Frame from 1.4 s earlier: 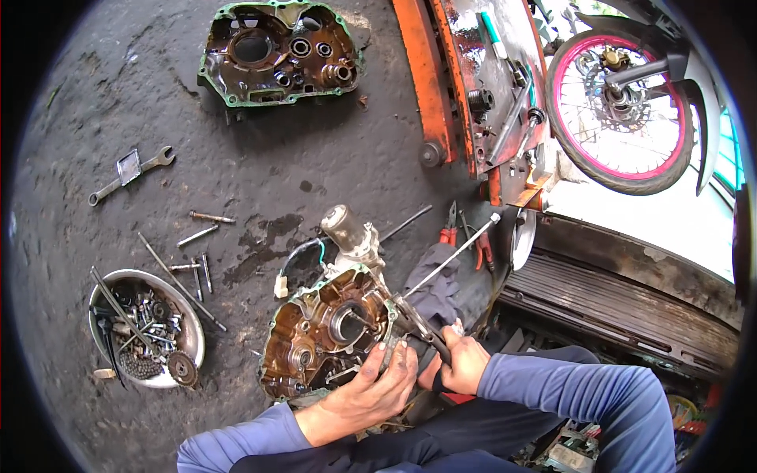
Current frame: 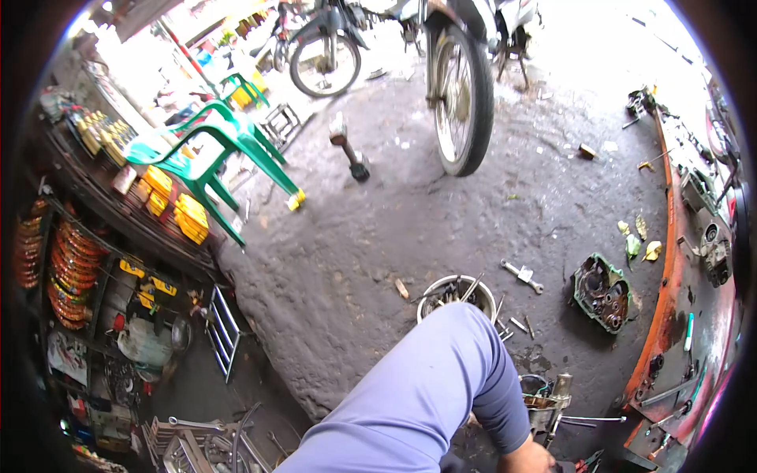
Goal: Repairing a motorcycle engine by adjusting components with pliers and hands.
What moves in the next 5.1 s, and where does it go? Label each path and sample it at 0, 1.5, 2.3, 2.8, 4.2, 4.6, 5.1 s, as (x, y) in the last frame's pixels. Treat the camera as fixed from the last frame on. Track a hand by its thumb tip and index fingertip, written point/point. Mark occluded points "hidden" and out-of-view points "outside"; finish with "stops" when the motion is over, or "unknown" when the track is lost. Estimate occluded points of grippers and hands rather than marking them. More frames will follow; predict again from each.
metal locking pliers: hidden outside outside (544, 463) (549, 454) (539, 468) outside
crankcase half with starter motor and long stud: (542, 408) (542, 408) (542, 408) (527, 401) (526, 392) stops
left hand: outside (503, 470)/outside outside (516, 436)/(539, 425) (521, 433)/(533, 429) stops
right hand: outside outside outside outside (533, 458)/outside outside outside

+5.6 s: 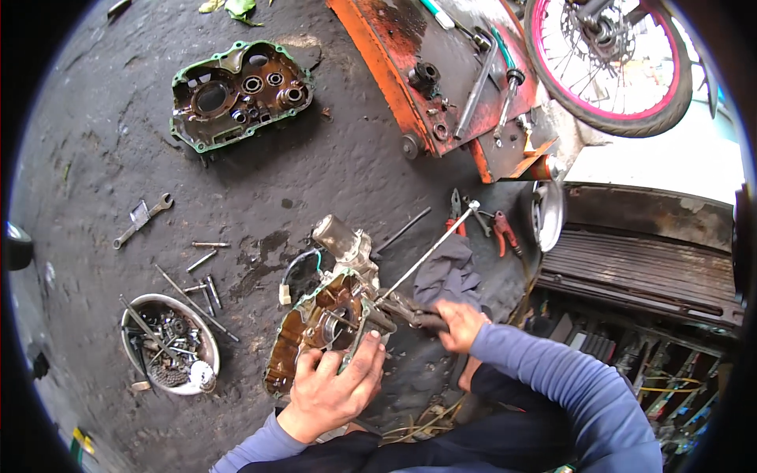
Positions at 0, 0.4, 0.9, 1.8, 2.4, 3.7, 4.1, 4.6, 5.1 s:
metal locking pliers: (413, 313) (399, 294) (400, 296) (397, 294) (397, 296) (464, 309) (494, 362) (494, 386) (454, 340)
crankcase half with starter motor and long stud: (330, 322) (330, 310) (328, 307) (327, 305) (318, 327) (318, 327) (318, 327) (318, 327) (328, 321)
left hand: (371, 369)/(377, 350) (368, 368)/(374, 345) (367, 368)/(372, 345) (363, 368)/(371, 343) (404, 429)/(410, 410) (501, 321)/(495, 341) (474, 380)/(470, 361) (436, 362)/(445, 326) (382, 386)/(388, 368)
right hand: (441, 333)/(436, 310) (425, 300)/(424, 278) (430, 305)/(434, 288) (422, 307)/(432, 301) (426, 281)/(430, 285) (457, 295)/(434, 304) (481, 369)/(452, 353) (493, 419)/(481, 400) (457, 379)/(467, 363)

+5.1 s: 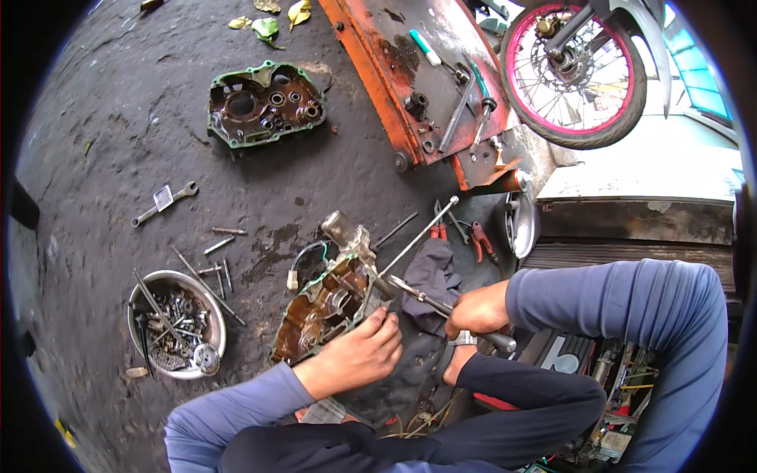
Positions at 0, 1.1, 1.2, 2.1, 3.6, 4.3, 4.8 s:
metal locking pliers: (444, 309) (416, 305) (417, 305) (422, 311) (424, 319) (423, 318) (417, 316)
right hand: (450, 340)/(456, 332) (451, 364)/(453, 355) (447, 366)/(450, 360) (452, 367)/(454, 365) (444, 369)/(446, 369) (449, 371)/(448, 366) (445, 352)/(452, 334)

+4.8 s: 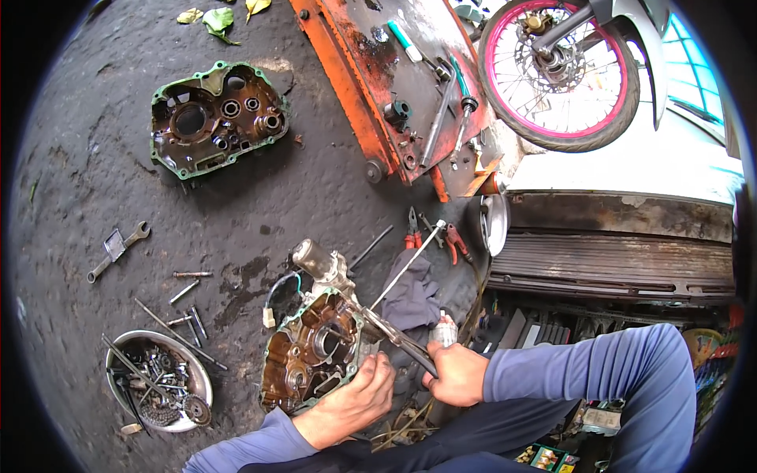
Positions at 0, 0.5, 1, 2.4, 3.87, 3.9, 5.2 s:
metal locking pliers: (405, 344) (406, 347) (403, 343) (433, 327) (420, 288) stops
crankcase half with starter motor and long stud: (316, 343) (312, 344) (312, 345) (335, 342) (335, 342) (335, 342) (342, 341)
left hand: (380, 395)/(381, 372) (378, 394)/(379, 371) (376, 394)/(378, 374) (302, 269)/(332, 240) (425, 283)/(417, 281) (433, 290)/(419, 286) (398, 327)/(349, 318)
right hand: (437, 380)/(441, 358) (419, 381)/(425, 364) (424, 371)/(439, 357) (468, 368)/(447, 366) (457, 309)/(441, 296) (455, 309)/(439, 296) (452, 311)/(454, 308)

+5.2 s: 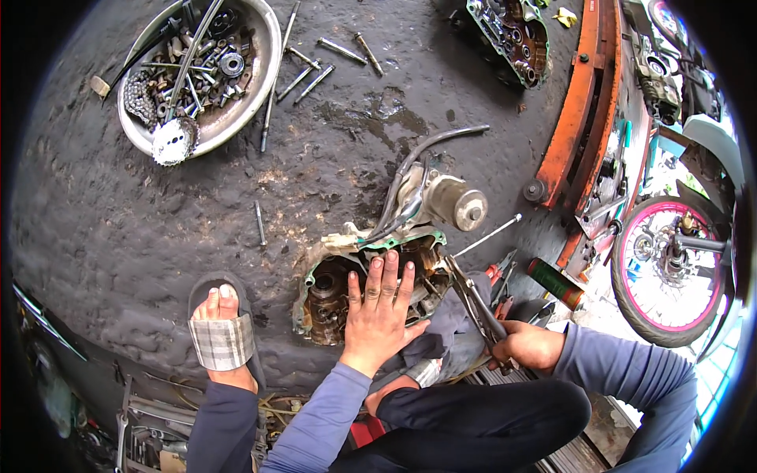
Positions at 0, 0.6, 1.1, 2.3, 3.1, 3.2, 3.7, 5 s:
metal locking pliers: (478, 307) (469, 308) (451, 306) (432, 288) (450, 303) (449, 303) (445, 306) (476, 309)
left hand: (425, 323)/(411, 264) (424, 323)/(408, 264) (419, 322)/(402, 263) (452, 306)/(442, 301) (468, 321)/(468, 309) (467, 319)/(469, 308) (464, 324)/(467, 317) (481, 294)/(485, 309)
right hand: (492, 353)/(490, 354) (472, 347)/(481, 354) (460, 336)/(466, 331) (446, 321)/(449, 317) (474, 324)/(475, 326) (476, 324)/(471, 332) (476, 318)/(462, 344) (493, 363)/(500, 368)

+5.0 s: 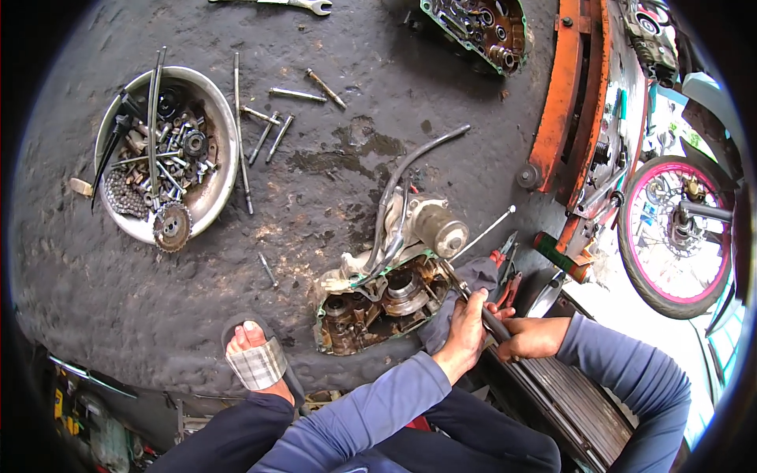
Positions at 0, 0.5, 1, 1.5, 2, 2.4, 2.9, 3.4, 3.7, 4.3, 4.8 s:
metal locking pliers: (477, 305) (480, 309) (480, 308) (475, 309) (474, 304) (476, 306) (461, 301) (462, 293) (457, 292) (447, 290) (449, 301)
crankcase half with starter motor and long stud: (382, 294) (382, 294) (382, 294) (382, 294) (382, 294) (382, 294) (384, 302) (385, 301) (414, 309) (415, 291) (403, 306)
left hand: (481, 289)/(487, 301) (482, 293)/(490, 301) (484, 293)/(492, 306) (482, 295)/(485, 306) (482, 292)/(482, 300) (483, 296)/(483, 304) (476, 299)/(477, 302) (472, 278)/(477, 291) (459, 281)/(449, 267) (426, 208)/(418, 215) (433, 199)/(418, 201)
right hand: (493, 356)/(503, 357) (503, 349)/(501, 345) (503, 351)/(501, 337) (491, 345)/(493, 336) (489, 341)/(491, 330) (491, 342)/(497, 327) (480, 336)/(494, 315) (476, 322)/(481, 312) (464, 324)/(472, 313) (460, 314)/(468, 304) (462, 328)/(466, 314)

